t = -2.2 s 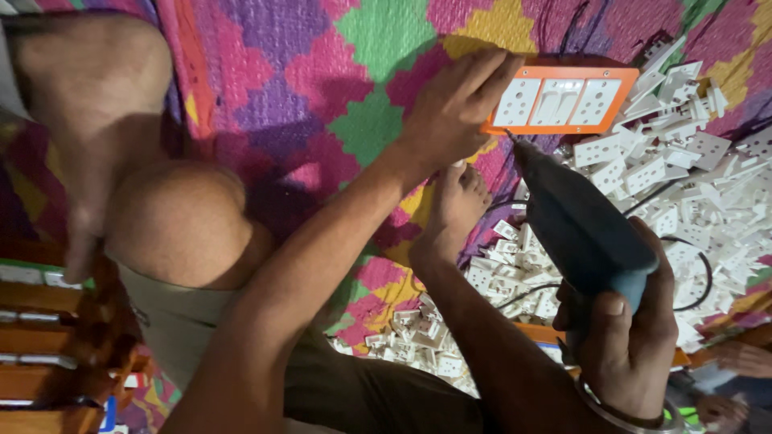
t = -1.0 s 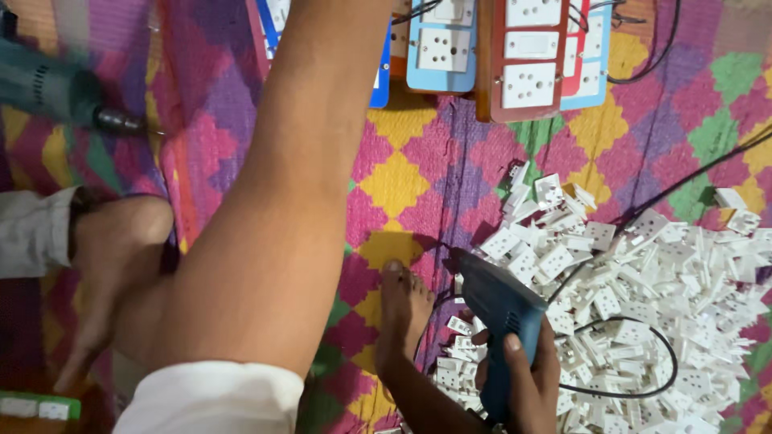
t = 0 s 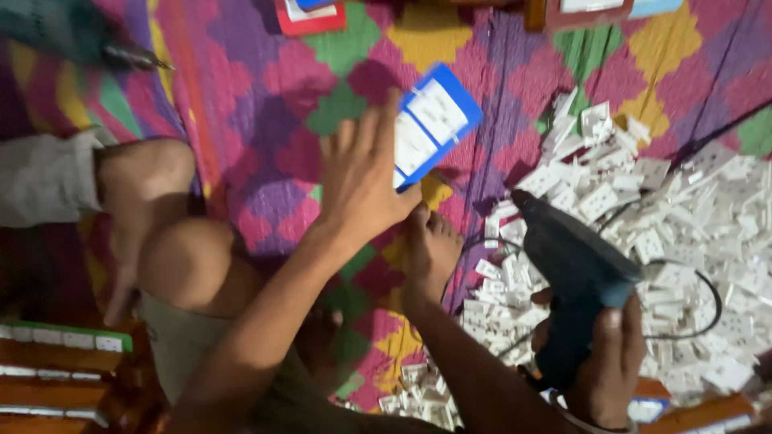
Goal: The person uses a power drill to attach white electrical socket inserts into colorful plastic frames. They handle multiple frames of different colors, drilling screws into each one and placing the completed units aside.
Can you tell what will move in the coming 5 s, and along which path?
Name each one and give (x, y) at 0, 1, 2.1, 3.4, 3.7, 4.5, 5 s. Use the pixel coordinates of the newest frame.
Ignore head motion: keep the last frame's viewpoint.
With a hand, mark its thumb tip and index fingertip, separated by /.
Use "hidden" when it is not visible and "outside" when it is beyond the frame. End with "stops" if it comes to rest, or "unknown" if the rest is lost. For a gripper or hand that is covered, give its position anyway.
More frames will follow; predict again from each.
dark teal power drill: (577, 268) (546, 263) (547, 213) (549, 211) (543, 205) (538, 210) (509, 190)
blue socket board: (416, 135) (450, 162) (444, 167) (443, 164) (442, 164) (461, 163) (463, 158)
left hand: (408, 187)/(387, 95) (433, 174)/(458, 131) (418, 185)/(452, 139) (419, 184)/(453, 137) (416, 182)/(451, 136) (429, 187)/(430, 132) (435, 187)/(435, 131)
right hand: (614, 303)/(591, 265) (575, 294)/(564, 268) (580, 237)/(576, 205) (581, 249)/(595, 217) (570, 240)/(569, 213) (570, 252)/(568, 209) (531, 226)/(535, 190)

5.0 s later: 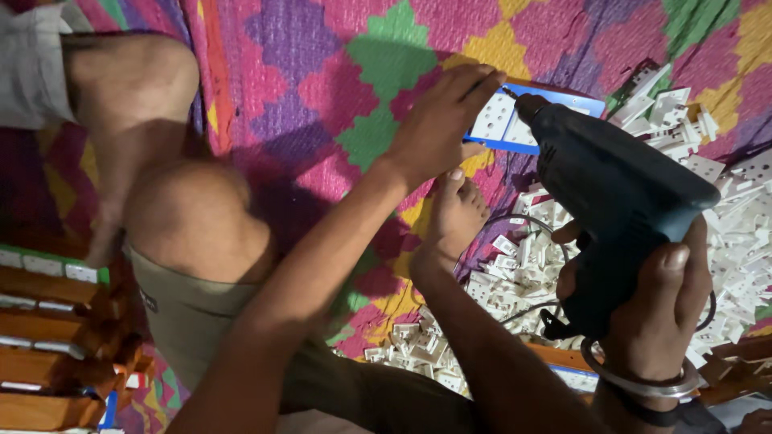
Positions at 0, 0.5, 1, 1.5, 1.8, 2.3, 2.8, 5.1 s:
dark teal power drill: (625, 187) (618, 180) (640, 188) (642, 182) (633, 165) (663, 191) (605, 242) (665, 286)
right hand: (671, 249)/(647, 188) (668, 240)/(648, 189) (462, 147)/(453, 169) (456, 171)/(460, 181) (456, 172)/(457, 178) (454, 166)/(445, 182) (459, 169)/(448, 178) (610, 245)/(591, 214)

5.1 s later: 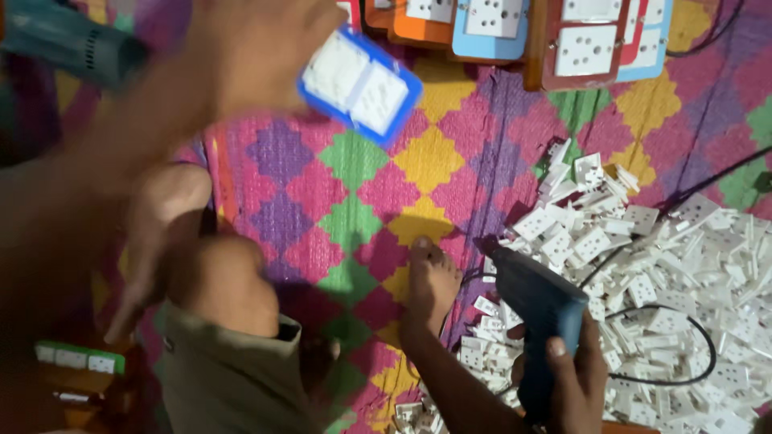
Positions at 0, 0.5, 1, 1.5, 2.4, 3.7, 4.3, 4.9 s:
dark teal power drill: (543, 307) (561, 309) (560, 301) (558, 296) (589, 268) (482, 221) (460, 212) (488, 270)
right hand: (487, 277)/(484, 260) (427, 250)/(431, 257) (427, 250)/(432, 260) (425, 250)/(432, 258) (422, 251)/(424, 261) (504, 243)/(514, 218) (481, 224)/(486, 200) (515, 302)/(535, 279)

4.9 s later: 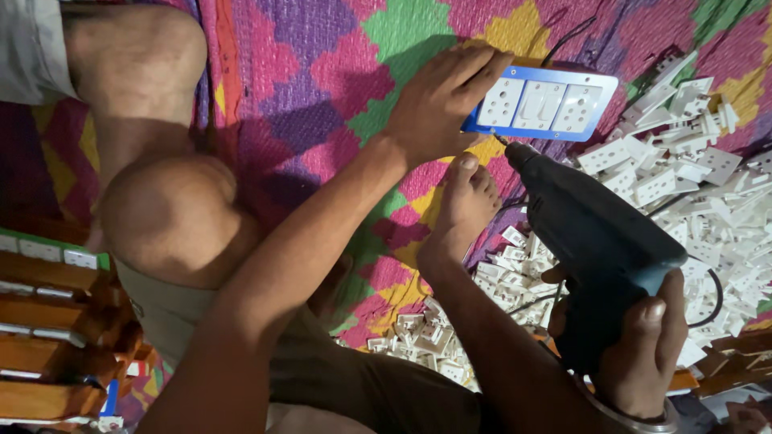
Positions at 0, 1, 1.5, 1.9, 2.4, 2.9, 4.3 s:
dark teal power drill: (600, 235) (572, 224) (599, 261) (597, 260) (635, 277) (625, 278) (677, 267)
small metal screw: hidden hidden hidden hidden (538, 114) (527, 130) (566, 111)
left hand: (476, 121)/(503, 58) (476, 123)/(508, 55) (620, 38)/(615, 36) (611, 38)/(608, 38) (525, 110)/(528, 92) (515, 121)/(518, 111) (552, 126)/(567, 104)
right hand: (659, 300)/(654, 253) (518, 188)/(525, 164) (463, 171)/(450, 189) (461, 182)/(461, 177) (454, 175)/(453, 177) (451, 174)/(456, 174) (618, 331)/(688, 273)

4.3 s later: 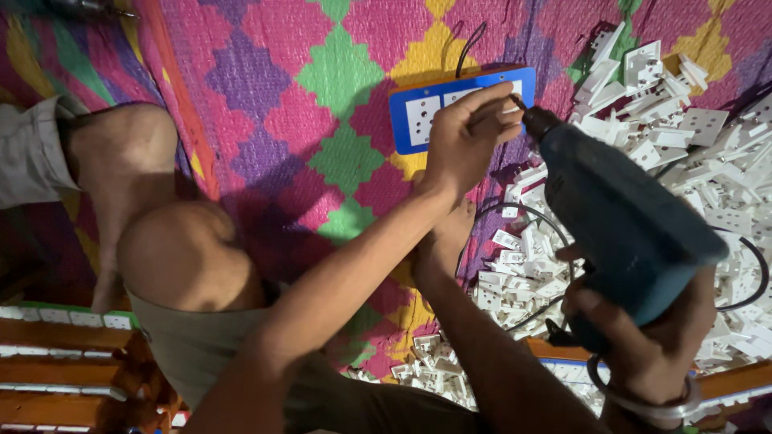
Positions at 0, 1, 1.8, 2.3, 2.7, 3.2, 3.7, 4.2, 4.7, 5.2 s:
dark teal power drill: (627, 217) (655, 152) (610, 201) (611, 194) (620, 210) (633, 213) (645, 223) (650, 208) (645, 212) (628, 208)
blue socket board: (461, 108) (476, 118) outside hidden hidden hidden hidden hidden hidden hidden
long red socket board: hidden hidden outside outside outside (340, 80) (449, 76) (450, 73) (446, 76) (445, 77)
left hand: (500, 112)/(510, 89) (473, 153)/(472, 78) (414, 8)/outside outside unknown
right hand: (583, 295)/(644, 221) (610, 216)/(622, 194) (588, 239)/(624, 185) (589, 232)/(631, 175) (581, 226)/(588, 188) (432, 187)/(439, 175) (433, 173)/(445, 176) stops

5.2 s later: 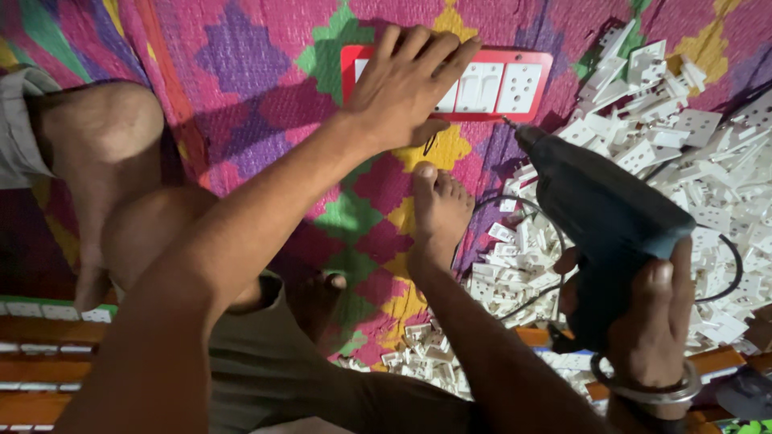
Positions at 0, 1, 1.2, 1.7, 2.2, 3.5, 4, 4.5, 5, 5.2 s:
dark teal power drill: (609, 217) (649, 156) (645, 159) (641, 154) (609, 134) (563, 131) (557, 106) (586, 190) (575, 191) (574, 188)
long red socket board: (446, 83) (441, 86) (442, 92) (438, 87) (438, 90) (509, 88) (492, 87) (498, 78) (502, 67) (500, 67)
left hand: (441, 119)/(472, 37) (432, 125)/(468, 49) (433, 124)/(469, 53) (435, 128)/(463, 48) (426, 133)/(459, 46) (430, 125)/(432, 43) (427, 126)/(430, 49) (438, 114)/(431, 31) (435, 116)/(431, 22) (433, 116)/(430, 24)
right hand: (428, 173)/(438, 175) (714, 213)/(670, 161) (716, 194)/(663, 159) (714, 190)/(661, 141) (683, 148)/(644, 104) (630, 178)/(599, 119) (616, 134)/(574, 106) (401, 161)/(406, 171) (415, 159)/(413, 173) (413, 158)/(413, 177)

